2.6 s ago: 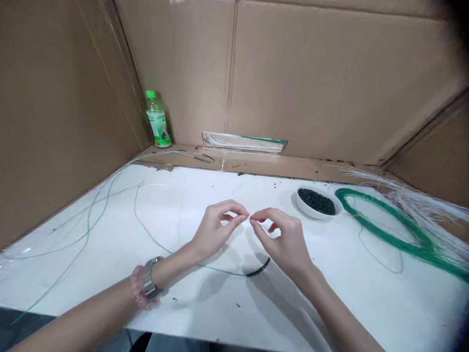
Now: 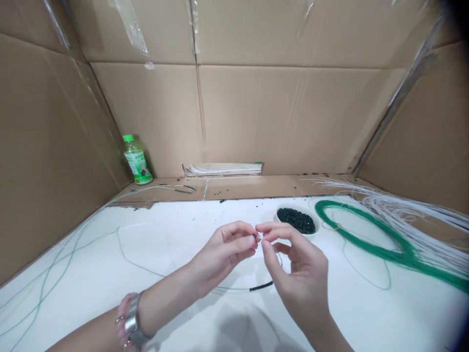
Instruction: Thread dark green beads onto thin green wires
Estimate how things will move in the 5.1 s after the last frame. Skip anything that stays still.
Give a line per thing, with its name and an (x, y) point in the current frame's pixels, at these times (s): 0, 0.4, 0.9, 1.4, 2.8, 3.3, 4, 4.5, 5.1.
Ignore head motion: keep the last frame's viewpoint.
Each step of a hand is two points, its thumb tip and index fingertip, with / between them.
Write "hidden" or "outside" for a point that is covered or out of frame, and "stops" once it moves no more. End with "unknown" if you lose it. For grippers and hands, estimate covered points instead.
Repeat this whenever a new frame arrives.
thin green and white wire strand with dark beads: (250, 289) (249, 288) (249, 289) (248, 287) (248, 289) (246, 290) (241, 287) (241, 288) (239, 292)
dark green bead: (256, 236) (256, 239) (256, 240) (257, 241) (255, 241) (254, 240) (247, 240) (246, 242) (246, 236)
left hand: (259, 238)/(256, 238) (259, 241)/(258, 240) (259, 241)/(257, 242) (260, 242)/(258, 243) (257, 243)/(256, 242) (256, 242)/(255, 246) (248, 238)/(246, 240) (248, 241)/(250, 244) (246, 237)/(249, 239)
right hand: (264, 245)/(264, 246) (262, 248)/(262, 249) (263, 248)/(261, 251) (263, 247)/(260, 251) (260, 244)/(259, 249) (256, 241)/(256, 248) (249, 239)/(248, 249) (246, 242)/(247, 251) (245, 240)/(247, 248)

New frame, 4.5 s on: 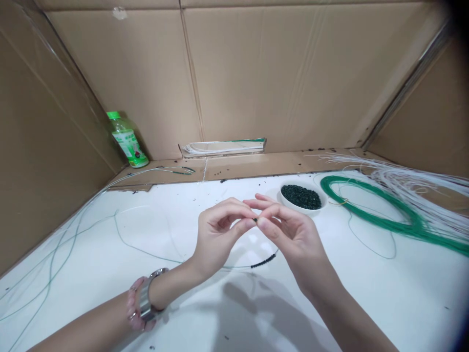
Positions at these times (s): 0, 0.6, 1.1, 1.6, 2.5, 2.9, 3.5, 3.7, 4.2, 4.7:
thin green and white wire strand with dark beads: (251, 267) (248, 271) (247, 274) (246, 272) (229, 278) (266, 247) (280, 253) (271, 262) (237, 288) (227, 288)
left hand: (257, 219)/(259, 222) (254, 214)/(257, 217) (249, 213)/(255, 216) (252, 215)/(261, 218) (250, 200)/(247, 207) (266, 175)/(265, 175) (263, 182)/(261, 179) (258, 186)/(257, 186) (227, 239)/(224, 232) (228, 242)/(226, 240)
right hand: (255, 220)/(256, 229) (254, 218)/(255, 226) (253, 221)/(254, 227) (254, 218)/(256, 221) (249, 226)/(242, 216) (297, 185)/(297, 193) (312, 179)/(305, 190) (292, 186)/(288, 197) (236, 240)/(234, 247) (234, 247)/(233, 255)

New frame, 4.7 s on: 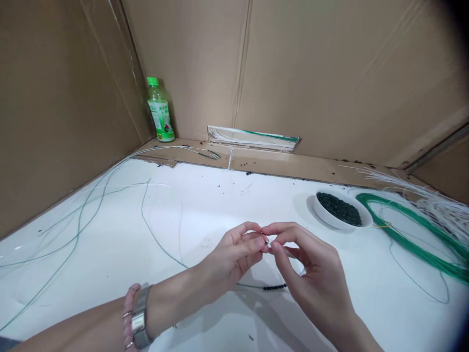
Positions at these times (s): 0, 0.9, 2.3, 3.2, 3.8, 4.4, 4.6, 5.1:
thin green and white wire strand with dark beads: (264, 288) (261, 301) (263, 301) (257, 309) stops
left hand: (268, 238)/(263, 235) (269, 241)/(258, 237) (268, 239)/(257, 236) (267, 239)/(271, 236) (267, 238)/(269, 239) (265, 239)/(268, 238) (267, 240)/(269, 239) (265, 242)/(271, 244)

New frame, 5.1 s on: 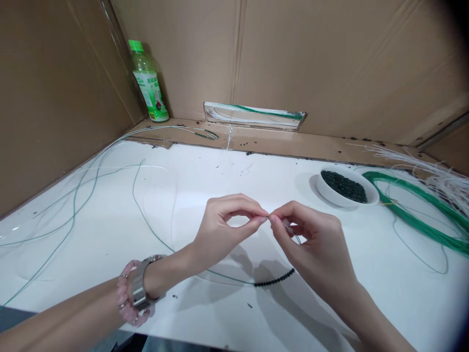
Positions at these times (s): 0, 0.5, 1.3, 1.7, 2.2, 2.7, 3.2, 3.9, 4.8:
thin green and white wire strand with dark beads: (255, 285) (252, 289) stops
right hand: (273, 220)/(273, 230) (268, 216)/(266, 226) (266, 221)/(276, 234) (268, 214)/(267, 219) (268, 213)/(268, 226) (266, 214)/(269, 227) (264, 217)/(270, 228) (268, 218)/(273, 227) (269, 219)/(274, 229)

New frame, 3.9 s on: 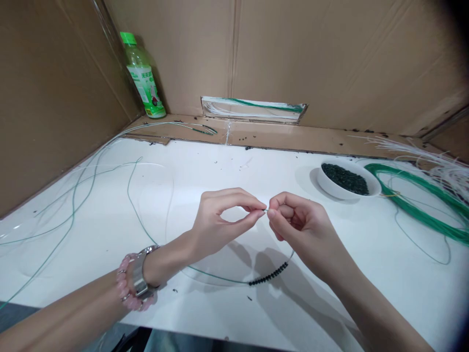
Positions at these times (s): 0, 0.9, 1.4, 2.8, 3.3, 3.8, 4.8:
thin green and white wire strand with dark beads: (249, 284) (250, 285) (250, 284) (251, 279) (251, 277) (254, 286) (257, 240)
left hand: (261, 213)/(268, 213) (264, 215)/(270, 213) (261, 214)/(269, 215) (259, 215)/(265, 217) (258, 210)/(262, 214) (259, 213)/(259, 223) (240, 167)/(254, 184)
right hand: (267, 211)/(272, 221) (268, 213)/(273, 223) (266, 214)/(273, 222) (262, 215)/(272, 225) (267, 207)/(275, 223) (260, 211)/(262, 219) (280, 197)/(283, 200)

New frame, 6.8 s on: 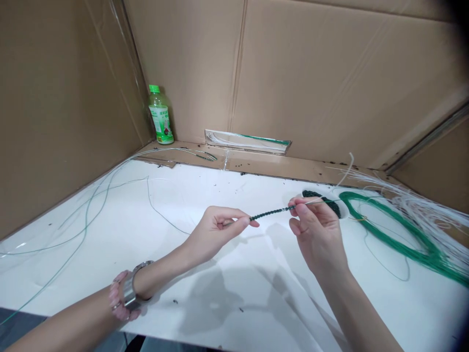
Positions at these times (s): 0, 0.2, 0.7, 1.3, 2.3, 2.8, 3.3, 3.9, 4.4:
thin green and white wire strand with dark beads: (251, 219) (251, 222) (247, 227) (250, 226) (251, 225) (240, 228) (239, 229) (250, 228) (251, 231)
left hand: (251, 220)/(258, 232) (252, 222)/(260, 237) (249, 217)/(255, 235) (250, 226)/(248, 242) (248, 224)/(258, 225) (256, 226)/(251, 233) (254, 231)/(248, 232) (252, 231)/(251, 232) (251, 234)/(250, 235)
right hand: (296, 205)/(298, 205) (298, 204)/(300, 205) (290, 207)/(292, 208) (286, 210)/(288, 211) (285, 209)/(287, 211) (280, 213)/(281, 216) (281, 214)/(284, 217) (280, 215)/(282, 216) (276, 216)/(279, 219)

